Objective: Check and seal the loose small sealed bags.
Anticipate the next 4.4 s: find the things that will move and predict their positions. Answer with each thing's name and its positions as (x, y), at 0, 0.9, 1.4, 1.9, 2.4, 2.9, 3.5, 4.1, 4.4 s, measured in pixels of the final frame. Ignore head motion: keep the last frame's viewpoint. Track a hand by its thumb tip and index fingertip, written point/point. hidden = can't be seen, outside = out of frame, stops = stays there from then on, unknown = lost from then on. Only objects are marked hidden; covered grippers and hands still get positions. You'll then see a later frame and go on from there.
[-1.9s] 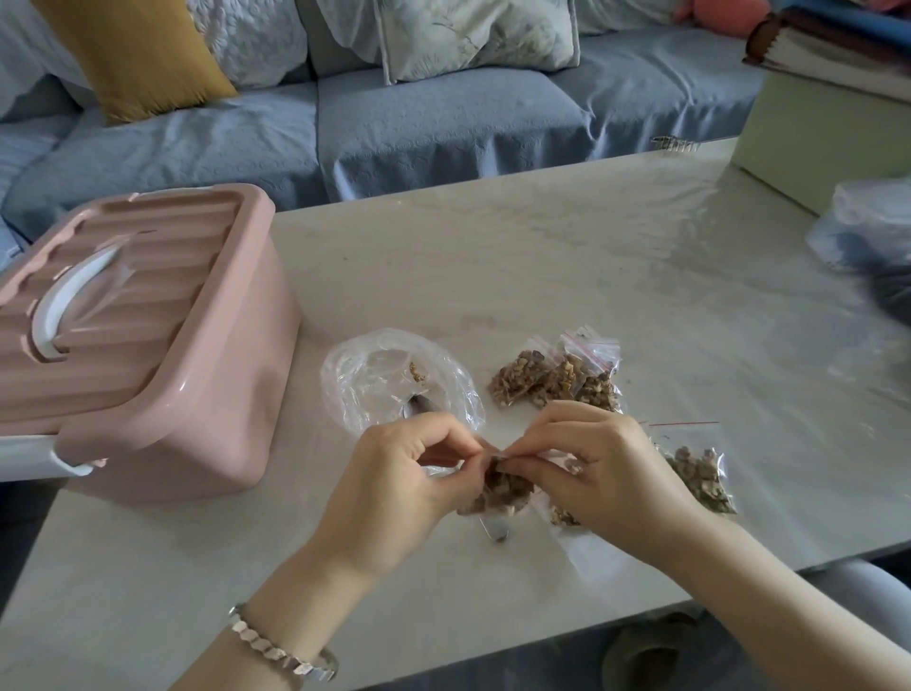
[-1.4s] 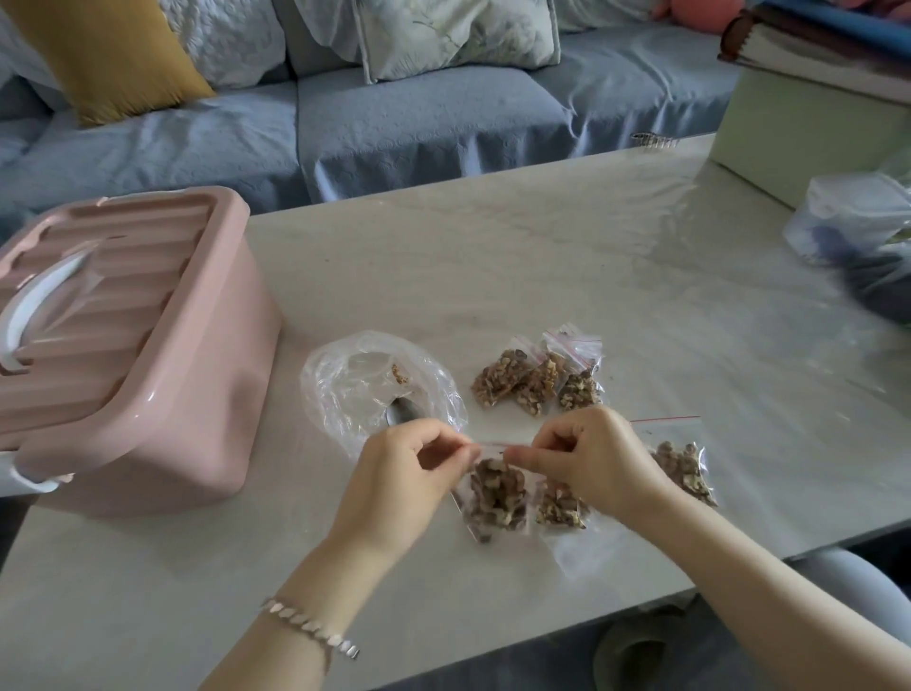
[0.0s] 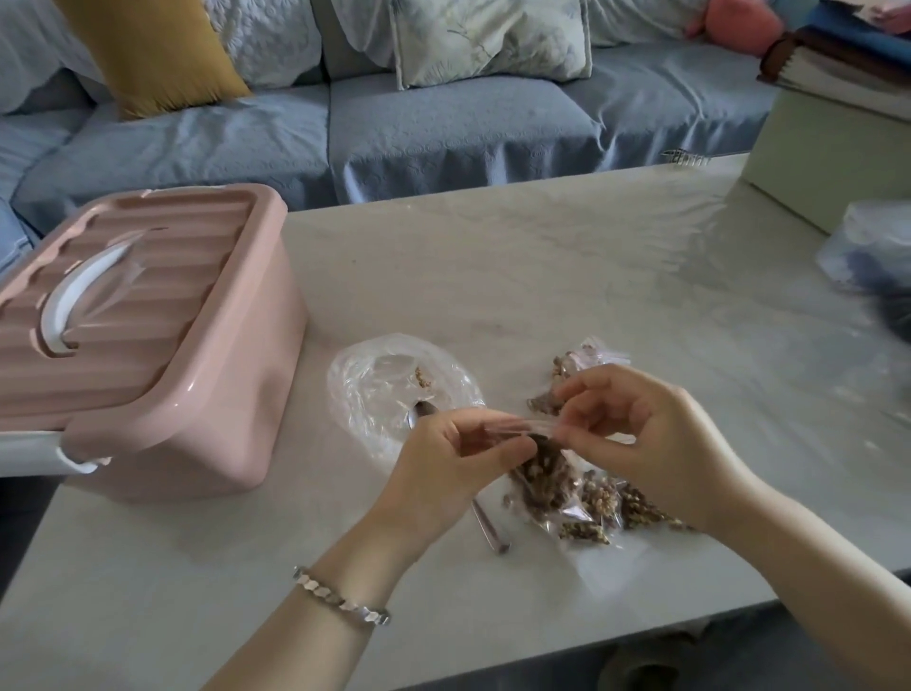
small zip bag of nuts: (544, 473) (502, 482) (511, 489) (536, 493) (545, 487) (533, 488) (514, 484) stops
small zip bag of nuts: (548, 398) (548, 398) (548, 398) (548, 398) (548, 398) (548, 398) (548, 398) (563, 403) (581, 399)
left hand: (535, 444)/(543, 425) (508, 428)/(512, 431) (517, 437)/(520, 436) (543, 457)/(545, 462) (508, 456)/(506, 457) (487, 465)/(492, 477) (449, 475)/(462, 467) (446, 483)/(459, 477) (472, 450)/(481, 427)
right hand: (550, 438)/(547, 405) (531, 430)/(532, 432) (535, 442)/(539, 451) (539, 462)/(536, 452) (568, 467)/(575, 476) (553, 474)/(558, 479) (548, 418)/(559, 431) (602, 384)/(610, 390) (578, 375)/(571, 376)

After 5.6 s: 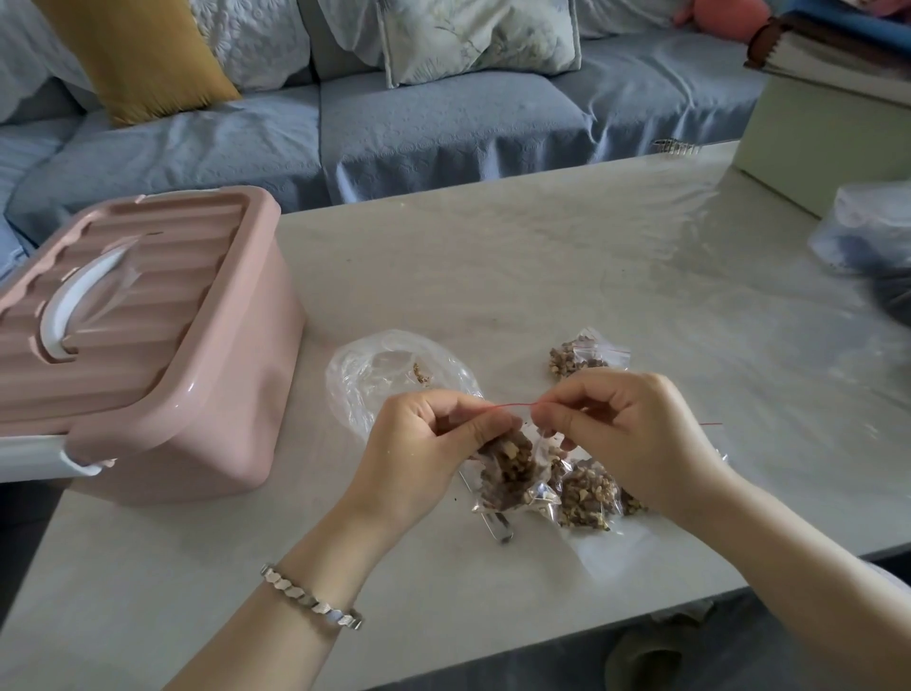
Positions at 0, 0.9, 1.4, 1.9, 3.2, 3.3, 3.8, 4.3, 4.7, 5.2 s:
small zip bag of nuts: (508, 464) (539, 451) (548, 450) (532, 471) (518, 452) stops
small zip bag of nuts: (598, 392) (598, 392) (598, 392) (598, 392) (598, 392) (604, 392) (607, 371) (515, 451) (503, 452) (518, 456)
left hand: (516, 423)/(523, 412) (502, 429)/(506, 433) (541, 436)/(541, 395) (532, 429)/(546, 433) (523, 455)/(544, 449) (517, 450)/(537, 444) (520, 425)/(534, 405) (525, 402)/(547, 391) (513, 408)/(535, 392) (534, 418)/(543, 410)
right hand: (526, 410)/(530, 422) (554, 419)/(552, 423) (571, 411)/(563, 409) (525, 424)/(535, 432) (618, 358)/(619, 335) (611, 354)/(620, 326) (618, 362)/(614, 358) (520, 405)/(528, 390) (520, 403)/(522, 407) (527, 416)/(533, 420)

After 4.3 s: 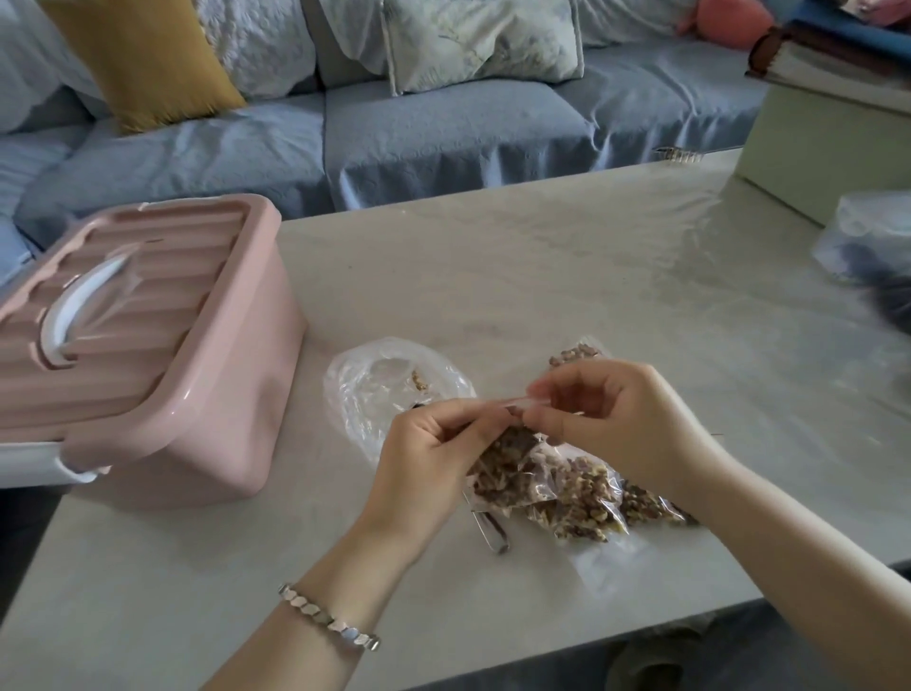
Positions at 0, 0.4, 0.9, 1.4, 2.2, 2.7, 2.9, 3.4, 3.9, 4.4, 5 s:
small zip bag of nuts: (505, 463) (494, 464) (509, 468) (526, 479) (511, 485) (504, 498) (495, 503) (483, 531) stops
left hand: (518, 413)/(540, 402) (505, 419)/(527, 403) (526, 429)/(536, 421) (527, 447)/(536, 437) (502, 451)/(508, 461) (473, 446)/(478, 462) (469, 457)/(475, 462) (449, 459)/(466, 448) (443, 451)/(460, 451) (436, 475)/(449, 471) (454, 463)/(465, 475)
right hand: (512, 416)/(521, 400) (513, 414)/(515, 418) (520, 427)/(525, 431) (533, 446)/(533, 452) (503, 448)/(497, 448) (494, 457)/(558, 467) (482, 455)/(540, 473) (593, 338)/(607, 342) (615, 359)/(625, 371) (610, 366)/(622, 382) (622, 363)/(625, 379)

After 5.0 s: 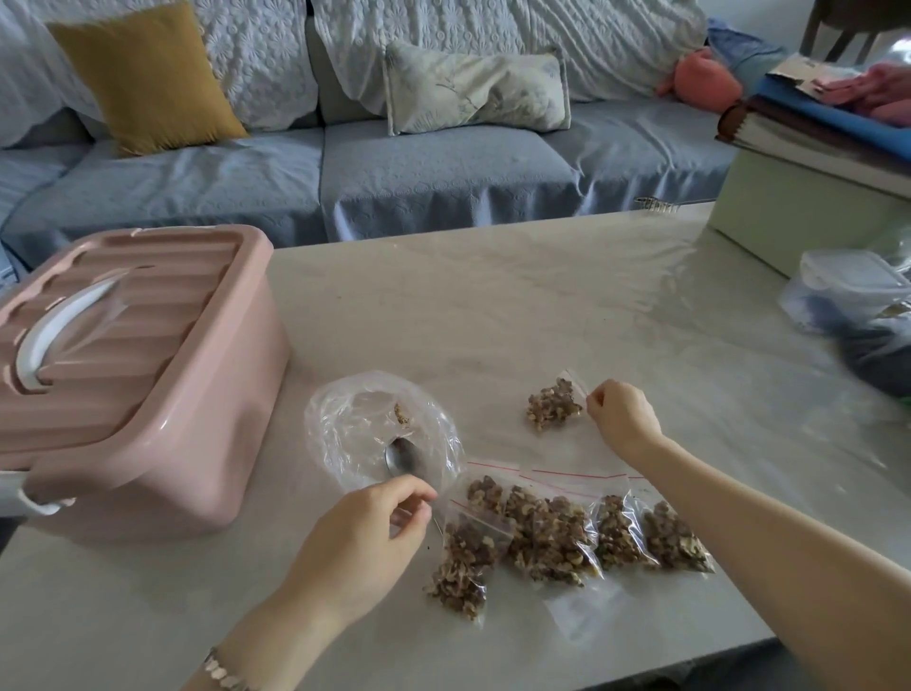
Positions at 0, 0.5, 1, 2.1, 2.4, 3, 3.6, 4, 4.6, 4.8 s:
small zip bag of nuts: (557, 403) (491, 439) (445, 502) (452, 521) (443, 520) (468, 521) (464, 515) (457, 516) (468, 545) (424, 550)
left hand: (433, 502)/(442, 514) (483, 427)/(458, 387) (452, 460)/(472, 461) (462, 486)/(476, 484) (454, 479)/(466, 473) (475, 494)/(485, 505) (428, 504)/(431, 492) (420, 496)/(414, 511) (432, 504)/(432, 513) (390, 514)/(390, 520)
right hand: (602, 403)/(604, 420) (527, 409)/(529, 408) (458, 461)/(461, 465) (460, 485)/(465, 485) (459, 489)/(464, 491) (472, 496)/(470, 494) (493, 488)/(499, 503) (487, 483)/(489, 497) (448, 512)/(475, 519) (418, 518)/(425, 531)

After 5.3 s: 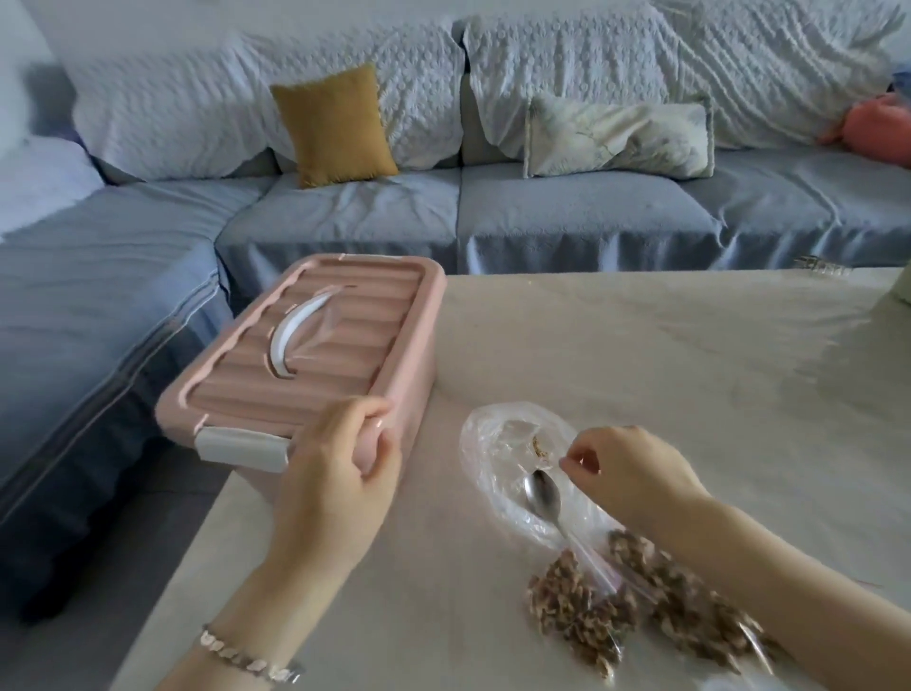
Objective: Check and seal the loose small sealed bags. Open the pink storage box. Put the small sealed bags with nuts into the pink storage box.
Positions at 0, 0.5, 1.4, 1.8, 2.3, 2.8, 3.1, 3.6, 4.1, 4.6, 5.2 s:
small zip bag of nuts: hidden hidden hidden hidden hidden hidden hidden hidden (621, 540) (628, 544) (712, 544)
pink storage box: (322, 396) (322, 393) (378, 407) (373, 411) (375, 410) (369, 416) (336, 400) stops
pink box lid with white handle: (313, 343) (313, 340) (373, 367) (370, 371) (366, 361) (438, 228) (580, 263) (634, 386) (621, 383) stops
left hand: (389, 427)/(392, 405) (255, 425)/(231, 441) (187, 382)/(176, 367) (164, 406)/(175, 391) (147, 403)/(193, 407) (200, 416)/(201, 449) (224, 443)/(234, 472) (258, 459)/(235, 475) (478, 505)/(444, 453) (582, 554)/(587, 548) (596, 576)/(595, 583)
right hand: (562, 448)/(570, 466) (380, 349)/(388, 362) (474, 293)/(490, 324) (489, 314)/(478, 304) (376, 431)/(372, 399) (454, 319)/(443, 284) (546, 331)/(556, 318) (600, 421)/(600, 423) (687, 512)/(675, 498) (633, 514)/(635, 516) (723, 515)/(725, 521)

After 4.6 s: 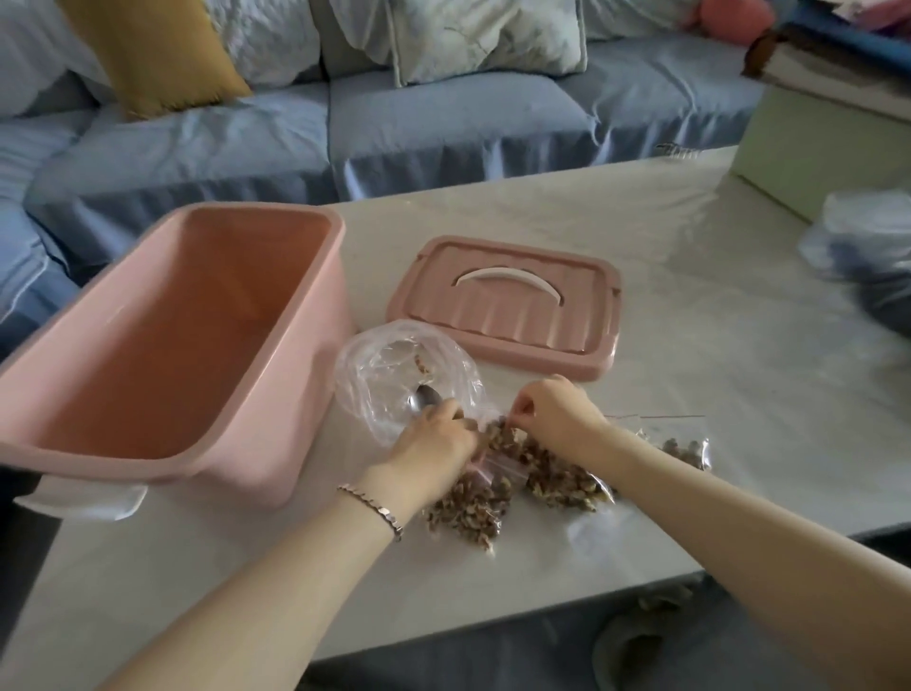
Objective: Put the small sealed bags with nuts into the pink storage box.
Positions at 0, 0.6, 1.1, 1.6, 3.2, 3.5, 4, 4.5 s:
small zip bag of nuts: (507, 437) (560, 419) (479, 357) (218, 273) (254, 333) (250, 327) stops
small zip bag of nuts: (481, 513) (482, 518) (387, 459) (163, 330) (233, 349) stops
small zip bag of nuts: (454, 503) (456, 507) (374, 461) (159, 339) (227, 340) stops
left hand: (468, 455)/(474, 449) (482, 471)/(479, 477) (385, 412)/(387, 409) (136, 279)/(140, 290) (109, 286)/(104, 248) (113, 293)/(100, 253) (336, 324)/(354, 303) (534, 411)/(567, 387)
right hand: (510, 410)/(514, 412) (571, 392)/(570, 398) (485, 316)/(480, 315) (224, 245)/(217, 247) (230, 317)/(252, 320) (214, 318)/(236, 317) (403, 304)/(419, 307) (569, 432)/(578, 419)

